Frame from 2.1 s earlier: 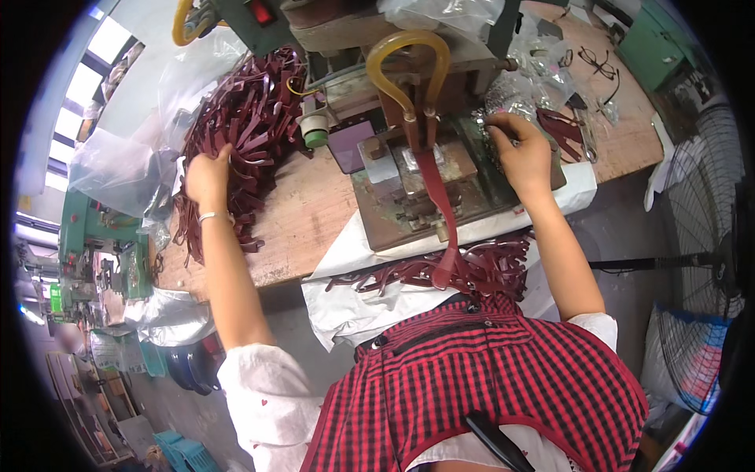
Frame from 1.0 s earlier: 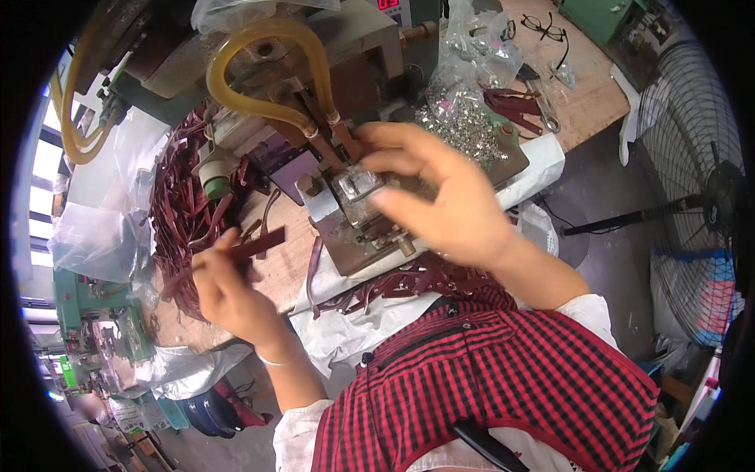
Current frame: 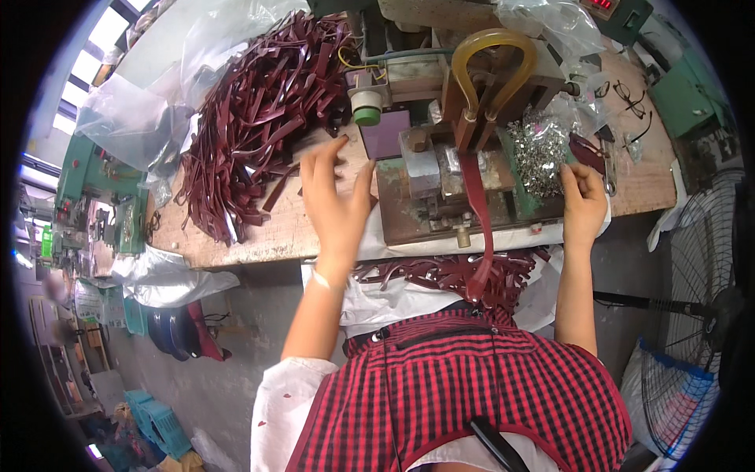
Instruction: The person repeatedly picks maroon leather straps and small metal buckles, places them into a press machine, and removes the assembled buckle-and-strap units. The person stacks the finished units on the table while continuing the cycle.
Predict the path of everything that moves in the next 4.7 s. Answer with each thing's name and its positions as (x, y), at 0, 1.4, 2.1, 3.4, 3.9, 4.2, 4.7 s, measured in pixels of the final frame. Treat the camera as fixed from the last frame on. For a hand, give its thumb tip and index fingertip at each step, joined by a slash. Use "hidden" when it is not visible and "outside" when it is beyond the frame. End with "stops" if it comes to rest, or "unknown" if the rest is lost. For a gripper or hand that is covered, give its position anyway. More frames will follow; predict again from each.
maroon strap: (277, 191) (330, 152) (423, 233) (478, 223) (478, 223) (478, 223) hidden
maroon strap: (298, 187) (298, 187) (298, 187) (298, 187) (317, 162) (335, 161) (453, 218)
left hand: (369, 165)/(349, 146) (347, 144)/(338, 135) (423, 246)/(435, 239) (283, 159)/(283, 154) (321, 155)/(315, 150) (326, 155)/(327, 155) (451, 242)/(452, 228)
right hand: (564, 169)/(565, 167) (471, 146)/(478, 109) (544, 188)/(555, 178) (540, 157)/(540, 146) (568, 198)/(569, 189) (478, 145)/(484, 126) (487, 176)/(495, 132)

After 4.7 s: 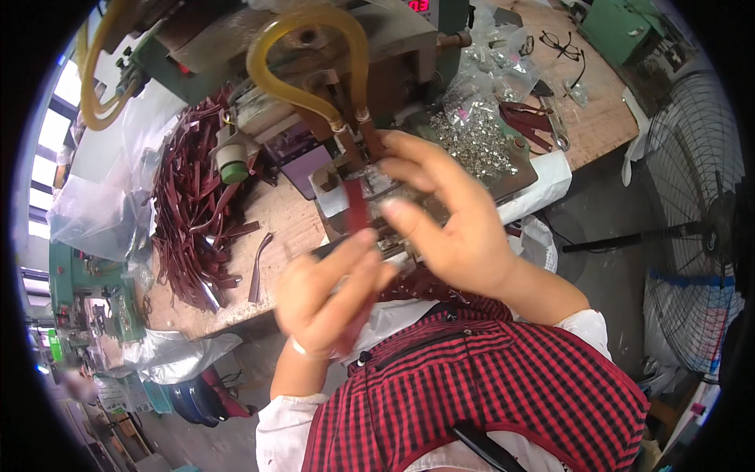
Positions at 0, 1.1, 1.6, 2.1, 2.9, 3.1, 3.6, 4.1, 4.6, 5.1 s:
maroon strap: (360, 254) (403, 237) (403, 237) (403, 237) hidden hidden hidden hidden hidden hidden
maroon strap: (257, 267) (257, 267) (260, 260) (246, 237) (395, 246) (398, 242) (398, 242) (398, 242) hidden hidden
maroon strap: hidden hidden hidden hidden hidden hidden (210, 214) (256, 211) (316, 248) (401, 237)
left hand: (383, 266)/(372, 257) (317, 194)/(306, 184) (260, 271)/(252, 268) (254, 236)/(247, 233) (408, 235)/(405, 230) (360, 278)/(356, 270) (221, 214)/(214, 215) (265, 214)/(264, 202) (327, 260)/(315, 252) (417, 236)/(409, 232)
right hand: (400, 191)/(398, 143) (463, 138)/(459, 126) (467, 168)/(462, 150) (373, 169)/(378, 130) (439, 137)/(440, 125) (457, 146)/(460, 135) (478, 142)/(479, 136) (415, 156)/(412, 139) (385, 193)/(392, 131) (470, 151)/(474, 142)

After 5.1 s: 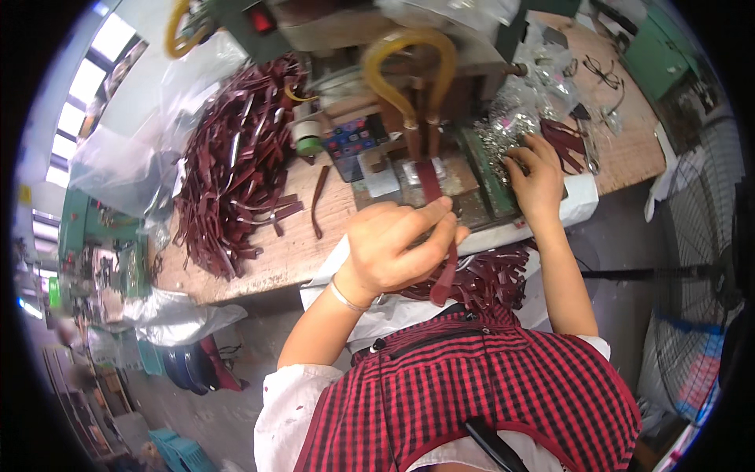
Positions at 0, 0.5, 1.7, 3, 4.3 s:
maroon strap: (317, 202) (317, 202) (270, 228) (461, 217) hidden
maroon strap: hidden hidden hidden (296, 188) (342, 222)
left hand: (457, 229)/(452, 223) (281, 189)/(277, 186) (291, 211)/(285, 201) (361, 184)/(337, 165) (358, 226)/(349, 218)
right hand: (511, 161)/(514, 153) (529, 152)/(524, 139) (430, 166)/(436, 128) (520, 153)/(521, 145) (480, 174)/(479, 141)

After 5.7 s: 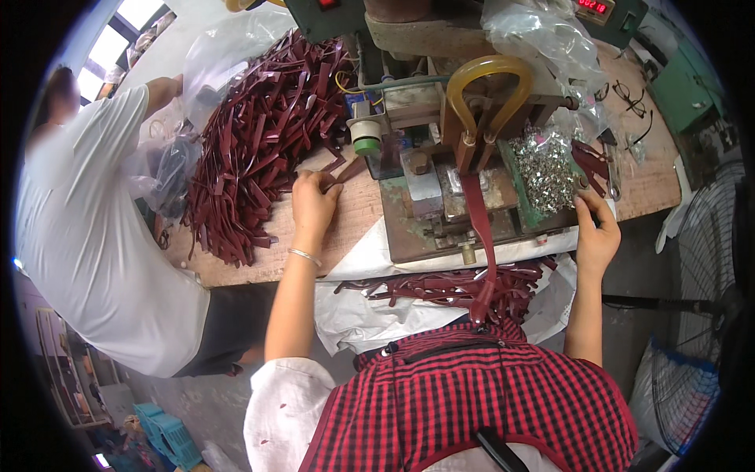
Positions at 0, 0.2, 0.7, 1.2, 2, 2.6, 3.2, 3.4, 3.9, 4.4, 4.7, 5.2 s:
maroon strap: (340, 178) (331, 170) (296, 186) (460, 242) (482, 237) (482, 237) (482, 237) (482, 237) hidden hidden hidden hidden
maroon strap: hidden hidden (325, 172) (325, 172) (325, 172) (318, 174) (318, 201) (318, 205) (476, 239) (485, 240) stops
left hand: (338, 185)/(330, 180) (330, 184)/(327, 173) (287, 186)/(299, 180) (478, 288)/(488, 253) (456, 260)/(452, 244) (315, 185)/(314, 177) (326, 189)/(336, 186) (326, 195)/(331, 181) (486, 242)/(493, 236) (418, 250)/(420, 241) (250, 175)/(249, 164) (306, 180)/(301, 167)
right hand: (576, 199)/(578, 187) (540, 183)/(540, 171) (469, 164)/(481, 128) (562, 224)/(574, 213) (553, 167)/(553, 165) (578, 197)/(580, 187) (478, 168)/(485, 144) (471, 166)/(480, 132) (537, 177)/(543, 164) (544, 165)/(545, 159) (553, 161)/(552, 157) (587, 202)/(586, 191)

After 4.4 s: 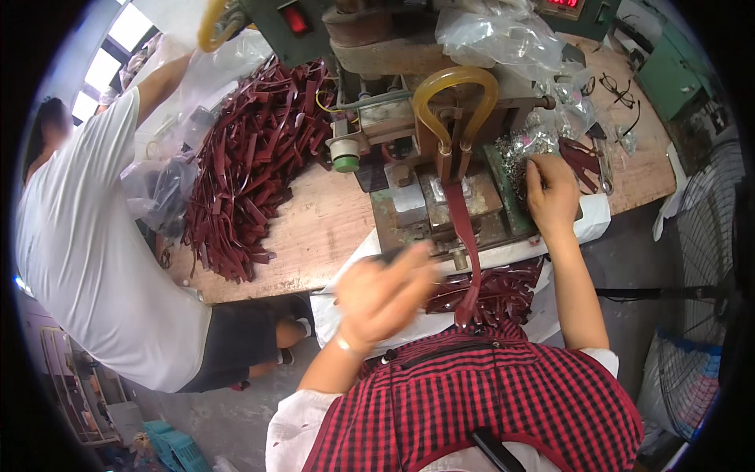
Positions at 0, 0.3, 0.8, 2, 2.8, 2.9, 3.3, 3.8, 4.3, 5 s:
maroon strap: hidden hidden (298, 205) (462, 252) (471, 246) (471, 246) (471, 246) hidden hidden hidden
black wired earphone: hidden hidden hidden hidden (541, 237) (537, 244) (522, 286) (621, 348) (613, 448) (679, 410)
left hand: (409, 259)/(410, 250) (247, 191)/(245, 181) (300, 194)/(295, 182) (472, 239)/(475, 238) outside/(555, 460) outside/(541, 471) (406, 470)/(464, 471) (486, 471)/(534, 425) (371, 158)/(344, 136) (261, 182)/(255, 178)
right hand: (534, 166)/(535, 161) (543, 161)/(542, 158) (580, 200)/(578, 189) (570, 163)/(572, 149) (555, 216)/(539, 220) (550, 215)/(530, 217) (535, 285)/(511, 262) (637, 326)/(643, 265) (612, 451)/(644, 415) (645, 408)/(675, 355)

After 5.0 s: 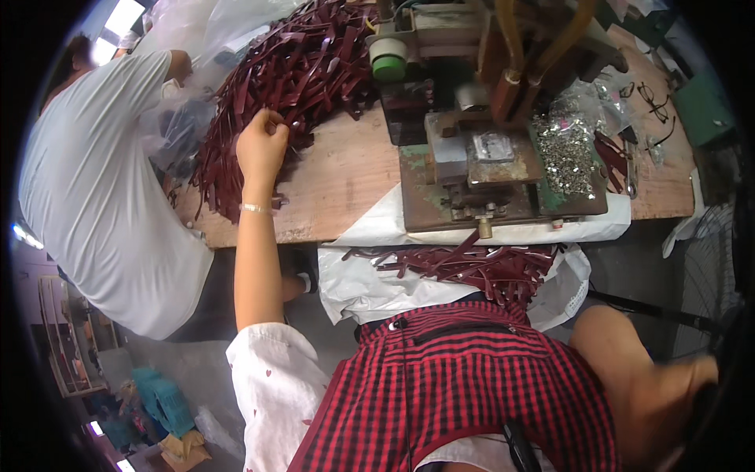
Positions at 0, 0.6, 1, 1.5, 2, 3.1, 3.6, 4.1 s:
maroon strap: (274, 122) (334, 138) (330, 85) (319, 170) (319, 94) (455, 216) (465, 207) (508, 203)
left hand: (283, 127)/(277, 122) (391, 114)/(405, 95) (404, 86)/(403, 73) (371, 146)/(370, 125) (384, 68)/(374, 53) (490, 219)/(504, 211) (501, 214)/(514, 208) (410, 136)/(371, 98)
right hand: (671, 403)/(704, 350) (562, 176)/(572, 172) (562, 163)/(568, 157) (545, 135)/(545, 123) (490, 138)/(491, 106) (563, 160)/(570, 142) (550, 160)/(553, 148) (566, 145)/(567, 134)

